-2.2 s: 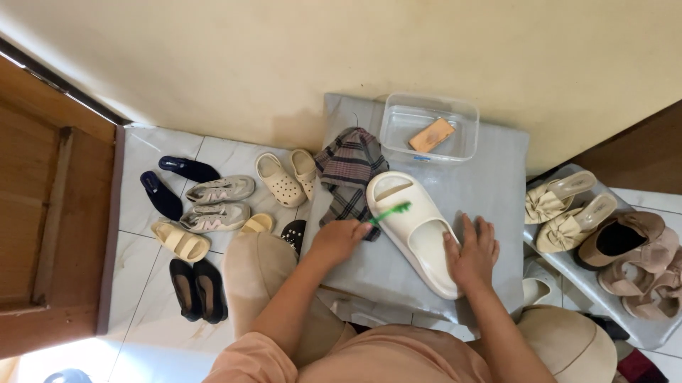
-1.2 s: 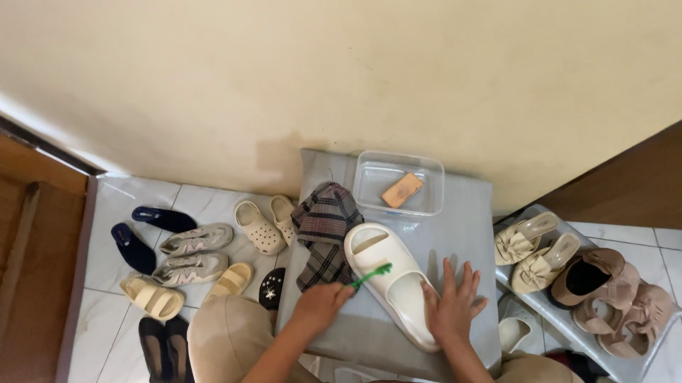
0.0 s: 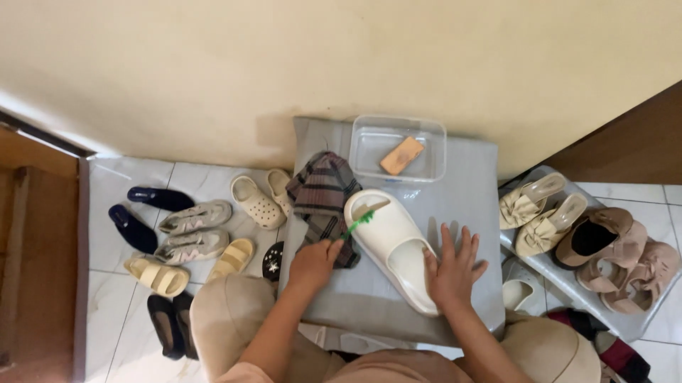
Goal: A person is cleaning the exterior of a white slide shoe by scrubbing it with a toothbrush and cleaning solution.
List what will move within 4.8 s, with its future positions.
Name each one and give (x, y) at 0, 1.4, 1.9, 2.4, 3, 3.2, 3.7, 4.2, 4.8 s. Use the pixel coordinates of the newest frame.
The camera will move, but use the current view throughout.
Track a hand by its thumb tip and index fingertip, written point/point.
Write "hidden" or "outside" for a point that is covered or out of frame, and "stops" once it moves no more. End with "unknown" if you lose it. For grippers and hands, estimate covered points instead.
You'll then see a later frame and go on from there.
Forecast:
green toothbrush: (356, 224) (356, 231) (353, 231) (373, 250) (355, 231) (361, 242) (347, 235) (368, 249) (351, 230)
left hand: (343, 243)/(334, 264) (341, 247)/(330, 270) (340, 247)/(332, 268) (351, 261)/(342, 279) (341, 249)/(333, 270) (343, 255)/(331, 276) (337, 250)/(327, 272) (349, 260)/(342, 276) (341, 250)/(336, 266)
right hand: (428, 252)/(444, 227) (428, 251)/(445, 227) (428, 250)/(442, 228) (429, 252)/(428, 240) stops

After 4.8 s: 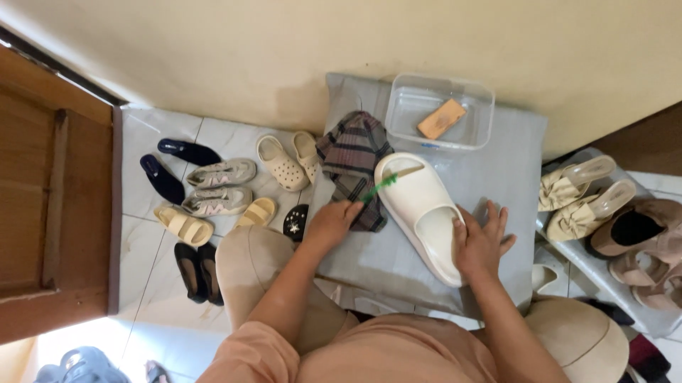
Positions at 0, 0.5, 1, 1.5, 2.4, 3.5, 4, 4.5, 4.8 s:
green toothbrush: (377, 189) (400, 209) (383, 189) (392, 206) (403, 208) (401, 200) (389, 194) (394, 197) (385, 195)
left hand: (366, 208)/(358, 224) (379, 221)/(365, 236) (369, 209)/(366, 224) (377, 229)/(374, 244) (385, 228)/(377, 247) (385, 229)/(378, 241) (375, 217)/(371, 234) (379, 222)/(372, 232) (373, 219)/(366, 233)

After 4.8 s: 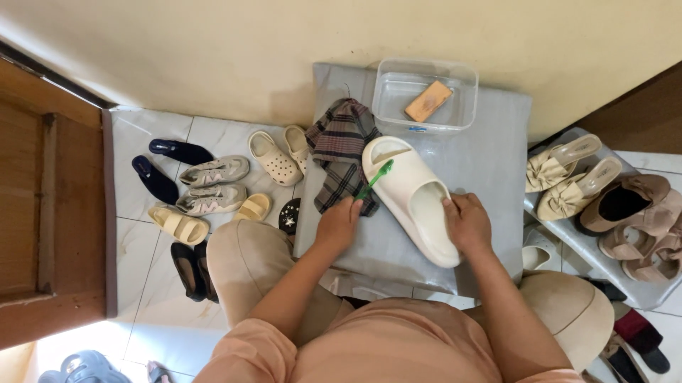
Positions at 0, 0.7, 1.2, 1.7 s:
green toothbrush: (374, 180) (372, 179) (380, 189) (391, 196)

